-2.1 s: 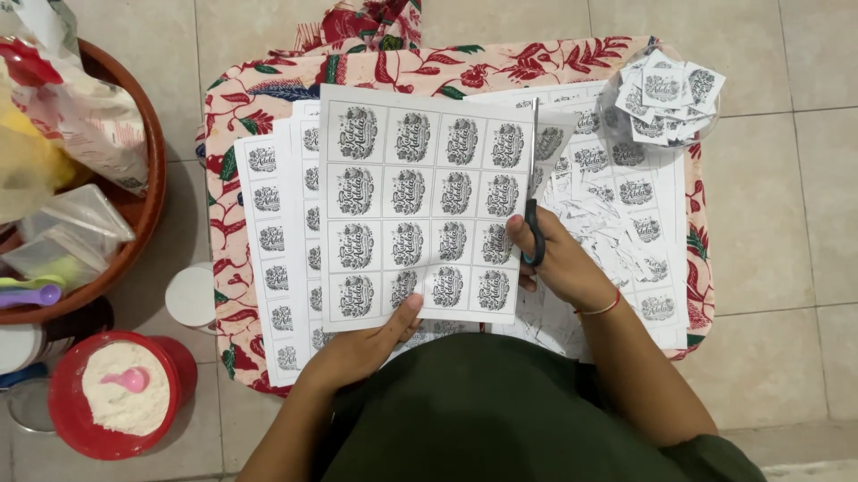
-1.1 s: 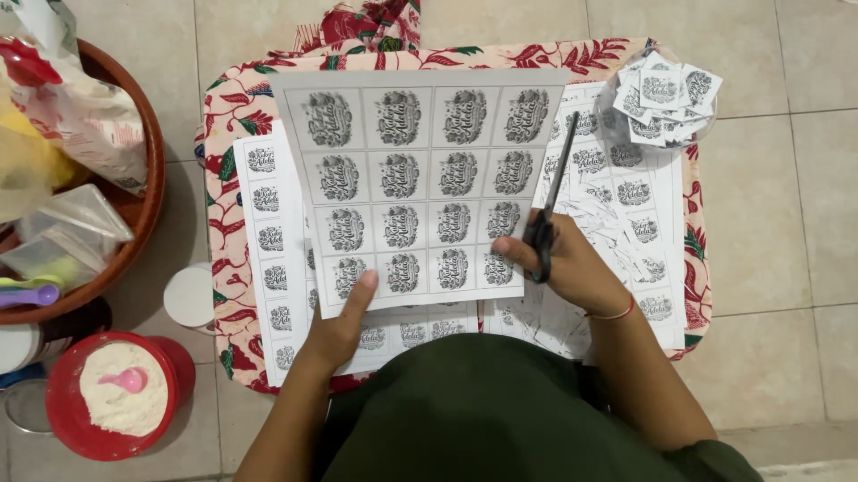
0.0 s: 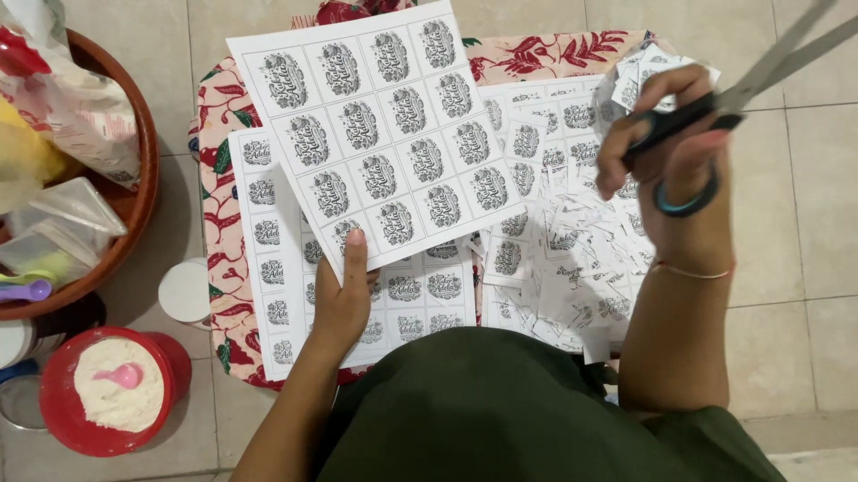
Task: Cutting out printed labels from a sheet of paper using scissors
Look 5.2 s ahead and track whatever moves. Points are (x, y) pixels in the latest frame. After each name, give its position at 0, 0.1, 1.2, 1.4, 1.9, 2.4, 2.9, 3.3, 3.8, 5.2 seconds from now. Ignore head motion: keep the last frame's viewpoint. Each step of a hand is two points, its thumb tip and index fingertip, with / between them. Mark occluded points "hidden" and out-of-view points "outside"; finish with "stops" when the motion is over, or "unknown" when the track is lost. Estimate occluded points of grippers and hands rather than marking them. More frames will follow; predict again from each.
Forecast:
printed label sheet: (386, 143) (384, 144) (374, 141) (381, 143) (384, 145) (388, 144) (388, 144) (383, 145) (374, 145) (430, 154)
black-handled scissors: (724, 102) (790, 75) (504, 251) (504, 251) (505, 252) (505, 253) (505, 253) (506, 250) (506, 249) (518, 253)
left hand: (356, 231)/(366, 275) (358, 235)/(363, 281) (364, 247)/(390, 262) (368, 247)/(395, 265) (366, 247)/(395, 260) (370, 242)/(397, 257) (368, 244)/(395, 259) (366, 244)/(392, 251) (366, 247)/(385, 239) (388, 260)/(408, 255)
right hand: (713, 146)/(649, 109) (785, 126)/(695, 79) (481, 287)/(494, 301) (483, 286)/(496, 302) (487, 288)/(493, 300) (492, 286)/(483, 287) (488, 286)/(493, 291) (488, 290)/(500, 293) (487, 294)/(507, 296) (512, 286)/(498, 289)

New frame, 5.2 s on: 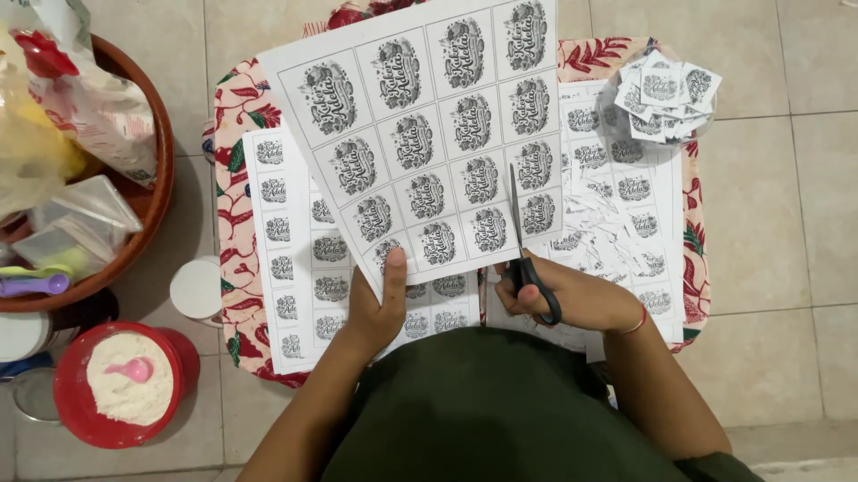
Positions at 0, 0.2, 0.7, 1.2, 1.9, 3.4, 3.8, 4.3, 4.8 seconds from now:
printed label sheet: (436, 154) (437, 156) (447, 162) (444, 162) (443, 160) (366, 136) (394, 143) (437, 158) (448, 167)
black-handled scissors: (521, 252) (522, 250) (524, 245) (522, 246) (523, 244) (558, 273) (538, 276) (524, 248) (524, 250)
left hand: (394, 256)/(413, 253) (396, 251)/(419, 252) (397, 263)/(416, 262) (399, 254)/(420, 252) (398, 250)/(420, 258) (349, 233)/(369, 228) (366, 251)/(385, 265) (399, 257)/(410, 283) (403, 263)/(417, 277)
right hand: (515, 284)/(502, 287) (509, 287)/(513, 302) (504, 272)/(509, 290) (500, 276)/(509, 291) (508, 274)/(512, 298) (580, 321)/(533, 326) (540, 314)/(518, 329) (516, 281)/(521, 321) (520, 283)/(515, 316)

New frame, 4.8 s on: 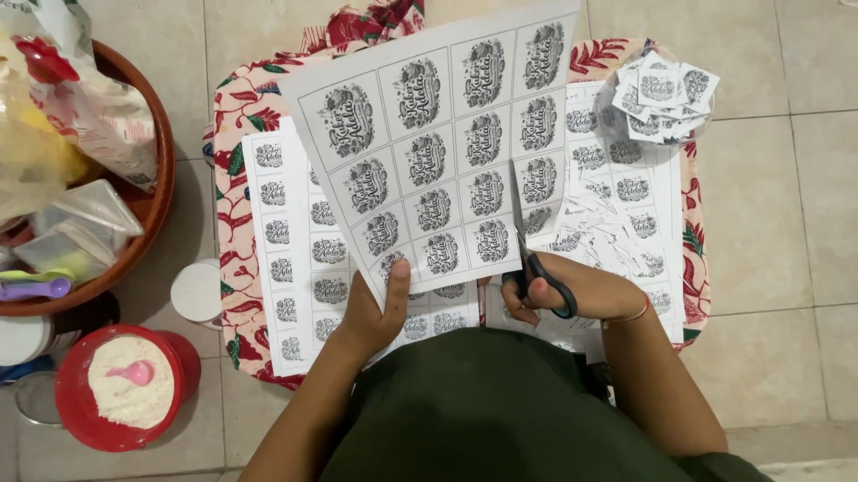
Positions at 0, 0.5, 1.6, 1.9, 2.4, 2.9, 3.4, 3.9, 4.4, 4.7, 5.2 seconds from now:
printed label sheet: (446, 166) (450, 168) (438, 164) (435, 163) (432, 161) (432, 161) (459, 182) (457, 182) (466, 189) (460, 192) (455, 192)
black-handled scissors: (523, 249) (523, 246) (519, 243) (518, 242) (520, 240) (519, 240) (529, 231) (526, 227) (530, 225) (531, 220) (528, 219)
left hand: (402, 263)/(416, 277) (403, 268)/(411, 252) (401, 267)/(393, 224) (401, 268)/(397, 231) (400, 268)/(393, 227) (400, 268)/(395, 230) (404, 278)/(424, 266) (408, 281)/(414, 256) (413, 268)/(419, 291) (414, 272)/(426, 272) (413, 283)/(425, 268)
right hand: (519, 282)/(515, 315) (511, 279)/(507, 300) (496, 278)/(507, 293) (494, 284)/(506, 295) (494, 283)/(508, 292) (491, 282)/(510, 291) (516, 264)/(502, 277) (512, 262)/(499, 267) (520, 259)/(500, 263) (517, 256)/(503, 256) (509, 258)/(503, 259)

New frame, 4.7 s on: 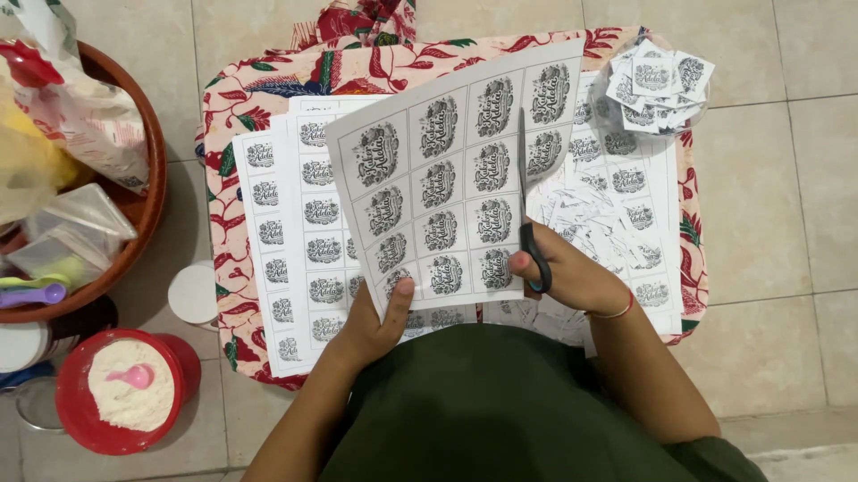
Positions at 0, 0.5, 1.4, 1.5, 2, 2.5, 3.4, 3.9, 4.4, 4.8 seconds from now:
printed label sheet: (453, 189) (449, 188) (450, 200) (458, 207) (453, 206) (456, 213) (375, 53) (414, 54) stops
black-handled scissors: (526, 216) (523, 214) (528, 204) (536, 199) (531, 197) (531, 190) (582, 86) (551, 107) stops
strip of printed labels: hidden hidden (551, 130) (562, 135) (555, 137) (553, 142) (505, 182) stops
left hand: (408, 271)/(421, 271) (408, 281)/(420, 266) (412, 277)/(422, 275) (425, 281)/(417, 284) (419, 281)/(418, 295) (414, 280)/(404, 323) (373, 125)/(397, 159) (401, 143)/(421, 179) stops
right hand: (513, 252)/(499, 252) (505, 255)/(499, 255) (507, 242)/(509, 251) (515, 230)/(512, 249) (508, 232)/(507, 243) (507, 216)/(510, 242) (558, 90)/(536, 106) (518, 122)/(512, 124) stops

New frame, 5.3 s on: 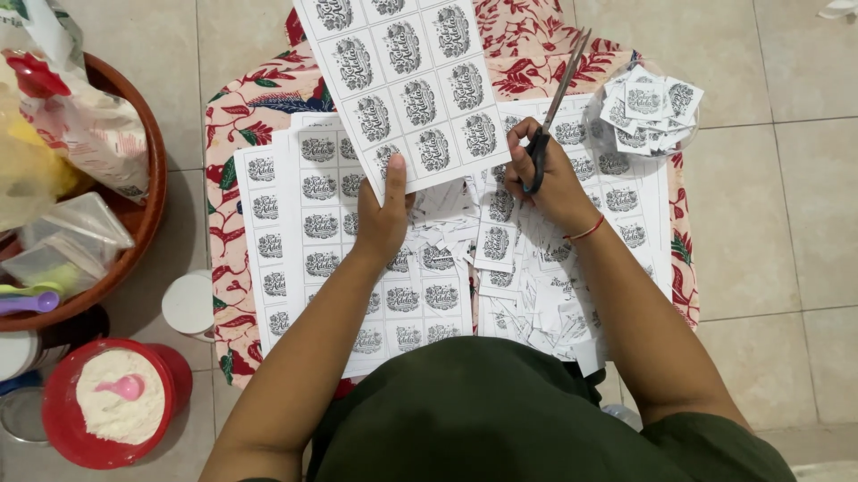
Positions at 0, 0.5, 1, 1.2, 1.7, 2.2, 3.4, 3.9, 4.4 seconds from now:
printed label sheet: (408, 71) (408, 74) (408, 76) (408, 73) (395, 71) (399, 72) (426, 83) (374, 81) (411, 91)
black-handled scissors: (544, 127) (546, 129) (552, 132) (558, 133) (550, 128) (548, 127) (564, 136) (504, 192) (485, 194)
left hand: (398, 154)/(421, 193) (392, 155)/(414, 193) (390, 156)/(413, 189) (394, 152)/(416, 184) (389, 149)/(406, 169) (395, 148)/(410, 171) (408, 168)/(416, 210) (372, 169)/(397, 198) (400, 174)/(419, 210)
right hand: (513, 143)/(508, 146) (511, 143)/(508, 149) (515, 149)/(512, 152) (522, 149)/(518, 153) (517, 142)/(503, 138) (513, 144)/(502, 142) (501, 153)/(513, 164) (489, 218)/(479, 224) (467, 227)/(469, 240)

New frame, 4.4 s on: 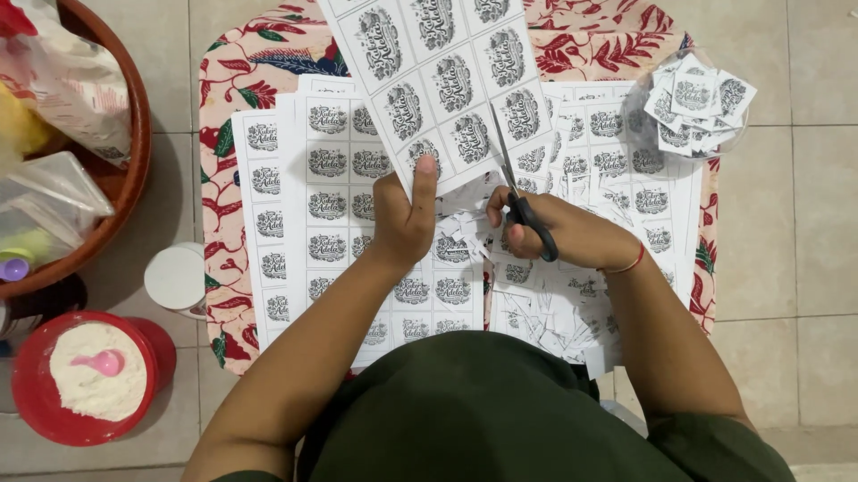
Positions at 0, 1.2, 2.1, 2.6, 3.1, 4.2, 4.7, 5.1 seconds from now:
printed label sheet: (444, 67) (448, 69) (444, 67) (444, 67) (447, 66) (474, 78) (489, 88) (490, 89)
black-handled scissors: (515, 191) (516, 188) (516, 185) (516, 183) (519, 187) (523, 179) (534, 174) (535, 175)
left hand: (423, 162)/(439, 202) (423, 168)/(442, 211) (421, 166)/(445, 203) (419, 169)/(442, 201) (421, 169)/(443, 202) (440, 174)/(450, 222) (450, 179)/(450, 228) (448, 177)/(452, 226)
right hand: (495, 229)/(490, 238) (496, 221)/(491, 227) (493, 230)/(501, 230) (490, 228)/(504, 231) (496, 234)/(511, 235) (494, 219)/(512, 226) (499, 210)/(527, 241) (494, 210)/(528, 242)

